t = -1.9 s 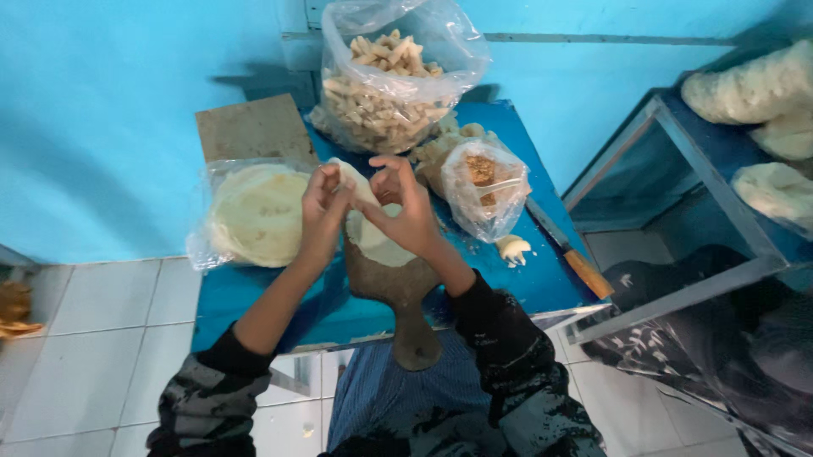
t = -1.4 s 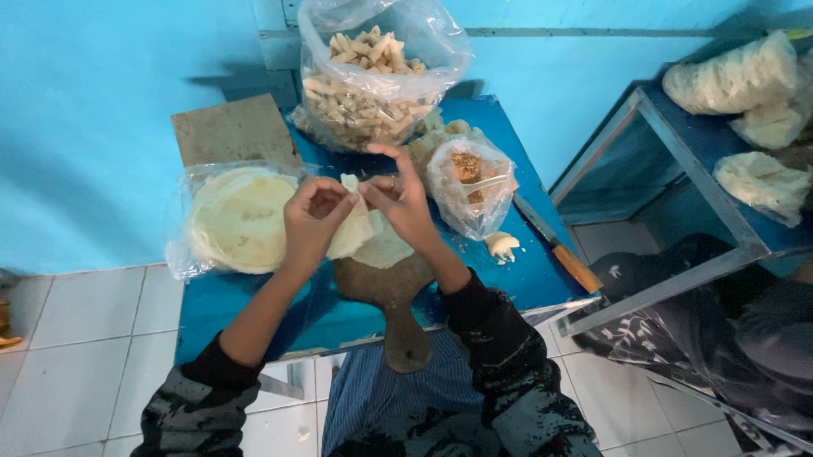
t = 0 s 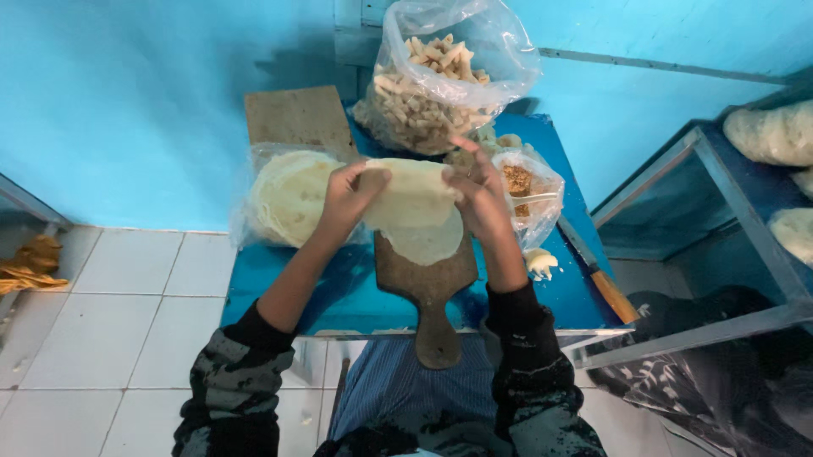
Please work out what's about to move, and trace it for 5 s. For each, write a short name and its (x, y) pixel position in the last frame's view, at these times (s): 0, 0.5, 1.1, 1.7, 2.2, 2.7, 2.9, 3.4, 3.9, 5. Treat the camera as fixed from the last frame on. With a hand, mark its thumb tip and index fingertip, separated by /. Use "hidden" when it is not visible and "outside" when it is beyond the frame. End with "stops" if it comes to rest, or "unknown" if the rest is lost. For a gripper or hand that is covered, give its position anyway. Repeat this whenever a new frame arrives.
thin round pastry wrapper: (409, 193) (403, 200) (404, 214) (404, 216) (406, 215) (401, 203) (407, 190) (399, 194) (400, 178) (404, 205)
left hand: (386, 178)/(387, 177) (385, 184)/(388, 174) (396, 191)/(396, 179) (399, 190)/(392, 181) (402, 195)/(395, 191) (386, 182)/(388, 183) (378, 173)/(383, 175) (393, 179)/(387, 189) (375, 170)/(368, 182) (389, 176)/(386, 177)
right hand: (446, 182)/(452, 140) (439, 174)/(458, 148) (413, 189)/(429, 157) (416, 189)/(425, 160) (424, 186)/(432, 164) (415, 191)/(429, 162) (422, 185)/(439, 152) (418, 192)/(428, 152) (427, 179)/(448, 145) (418, 187)/(434, 149)

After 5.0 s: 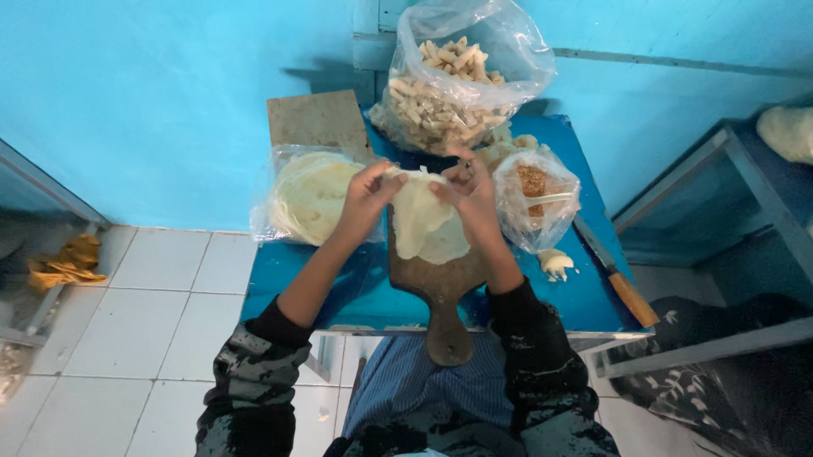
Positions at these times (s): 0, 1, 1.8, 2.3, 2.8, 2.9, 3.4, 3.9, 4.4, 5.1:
thin round pastry wrapper: (418, 207) (416, 199) (435, 178) (459, 181) (440, 244) (442, 236) (444, 165) (436, 225) stops
thin round pastry wrapper: hidden hidden (365, 172) (324, 153) (320, 197) stops
left hand: (403, 179)/(400, 179) (418, 200)/(399, 174) (334, 145)/(347, 144) (278, 140)/(295, 129) (429, 237)/(425, 218) (425, 229)/(417, 219) (416, 186)/(414, 181) (403, 239)/(401, 235) (420, 229)/(430, 201) (409, 208)/(405, 198)
right hand: (432, 189)/(448, 151) (422, 196)/(438, 152) (477, 166)/(492, 147) (498, 159)/(518, 143) (457, 207)/(456, 164) (460, 209)/(458, 166) (477, 172)/(488, 148) (472, 239)/(457, 225) (446, 219)/(440, 186) (455, 216)/(450, 162)

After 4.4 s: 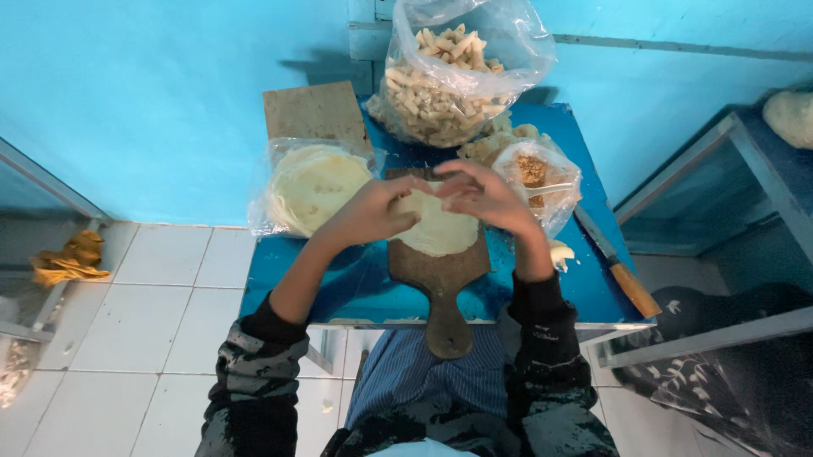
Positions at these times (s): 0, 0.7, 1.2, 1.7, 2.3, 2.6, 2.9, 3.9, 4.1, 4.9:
left hand: (419, 222)/(428, 194) (407, 201)/(404, 191) (413, 200)/(416, 178) (411, 192)/(418, 166) (428, 258)/(423, 237) (427, 248)/(425, 240) (428, 249)/(424, 240) (425, 229)/(419, 222) (383, 201)/(372, 190) (353, 193)/(347, 189)
right hand: (444, 211)/(438, 178) (453, 209)/(448, 154) (460, 204)/(453, 162) (463, 191)/(458, 164) (454, 190)/(454, 163) (456, 189)/(456, 164) (452, 190)/(451, 167) (454, 224)/(442, 209) (444, 238)/(430, 224) (388, 237)/(367, 207)

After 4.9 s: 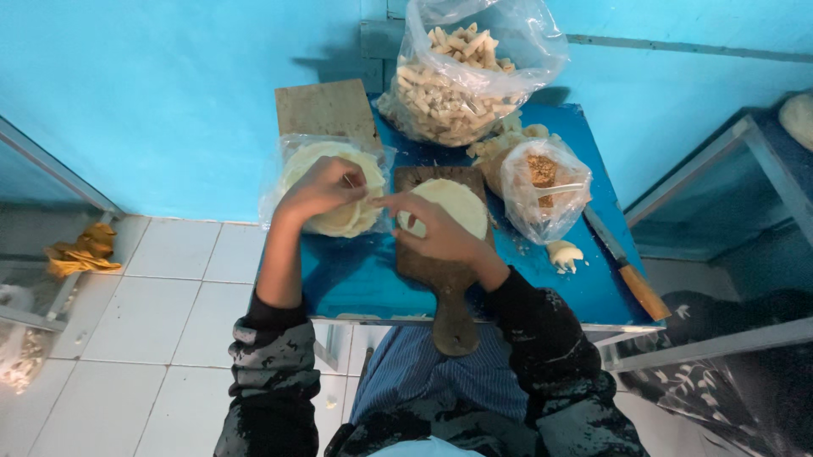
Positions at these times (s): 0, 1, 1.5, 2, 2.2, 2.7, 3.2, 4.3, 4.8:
thin round pastry wrapper: (334, 189) (292, 169) (190, 140) (426, 172) (434, 177) (439, 187) (448, 170) (458, 203) (443, 184)
thin round pastry wrapper: hidden hidden hidden hidden hidden hidden (427, 166) (327, 181) (327, 181)
left hand: (362, 190)/(356, 186) (234, 126)/(233, 129) (142, 133)/(147, 130) (402, 146)/(405, 145) (429, 156)/(435, 148) (440, 165)/(444, 158) (410, 146)/(412, 146) (414, 163)/(400, 144) (440, 188)/(429, 177)
right hand: (396, 234)/(376, 204) (394, 239)/(365, 207) (394, 240)/(365, 209) (432, 192)/(457, 169) (448, 170)/(473, 152) (443, 175)/(471, 149) (491, 161)/(507, 145) (485, 169)/(492, 143) (452, 191)/(463, 143)

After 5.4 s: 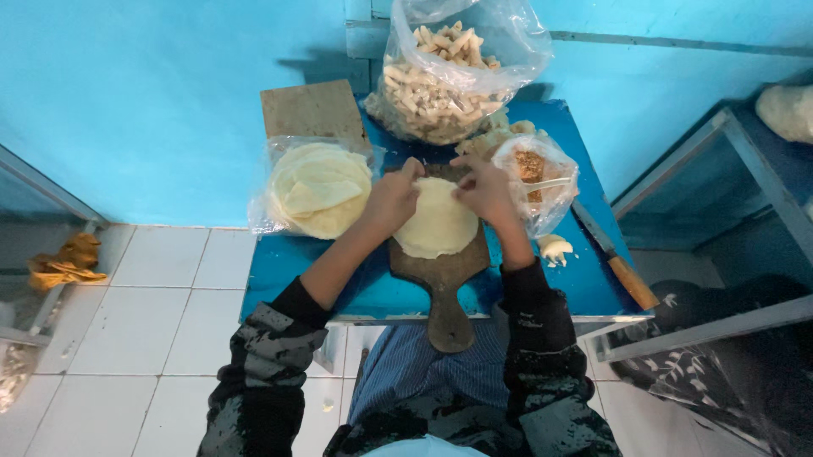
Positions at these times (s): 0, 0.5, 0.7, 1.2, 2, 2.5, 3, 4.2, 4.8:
thin round pastry wrapper: (319, 184) (319, 184) (319, 184) (322, 185) (424, 184) (417, 194) (433, 220) stops
left hand: (416, 189)/(419, 171) (406, 189)/(419, 164) (405, 189)/(423, 163) (361, 186)/(346, 165) (418, 178)/(414, 173) (410, 166)/(410, 163) (420, 190)/(417, 187) (358, 214)/(346, 181) (362, 163)/(354, 164)
right hand: (455, 192)/(455, 162) (458, 184)/(457, 156) (460, 182)/(453, 154) (445, 181)/(439, 147) (429, 188)/(433, 144) (438, 187)/(434, 147) (451, 211)/(440, 167) (450, 173)/(450, 149) (403, 195)/(404, 169)

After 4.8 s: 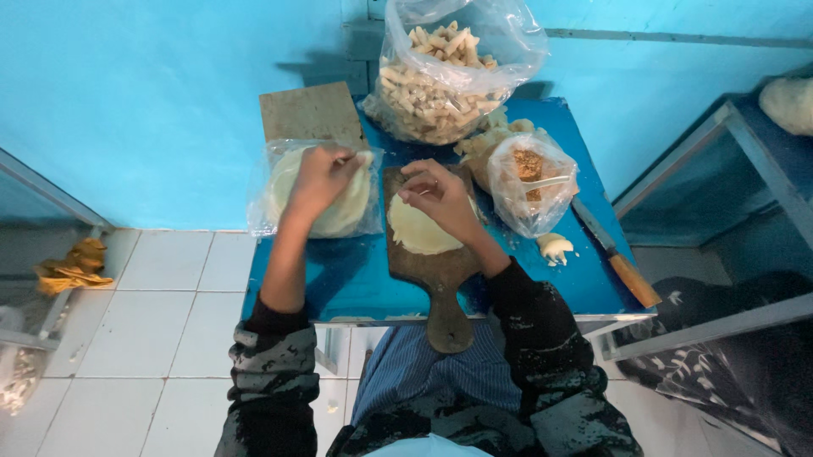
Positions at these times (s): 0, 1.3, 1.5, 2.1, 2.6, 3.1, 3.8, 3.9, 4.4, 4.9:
thin round pastry wrapper: (337, 188) (356, 172) (357, 171) (416, 199) (389, 195) (356, 159) (364, 175) (392, 193) (432, 188) (428, 207)
yellowish round pastry wrapper: hidden (393, 179) (396, 177) (430, 197) (422, 198) (444, 169) (390, 269) stops
left hand: (364, 165)/(356, 166) (336, 145)/(327, 132) (339, 145)/(333, 133) (412, 186)/(404, 172) (395, 169)/(392, 166) (321, 131)/(317, 123) (371, 151)/(369, 137) (393, 174)/(394, 152) (417, 182)/(416, 176) (403, 222)/(404, 218)
right hand: (405, 197)/(406, 171) (407, 192)/(419, 157) (410, 188)/(423, 152) (439, 185)/(440, 137) (427, 175)/(442, 134) (485, 153)/(510, 132) (417, 197)/(423, 161) (426, 197)/(434, 147) (454, 189)/(453, 156) (453, 233)/(439, 213)

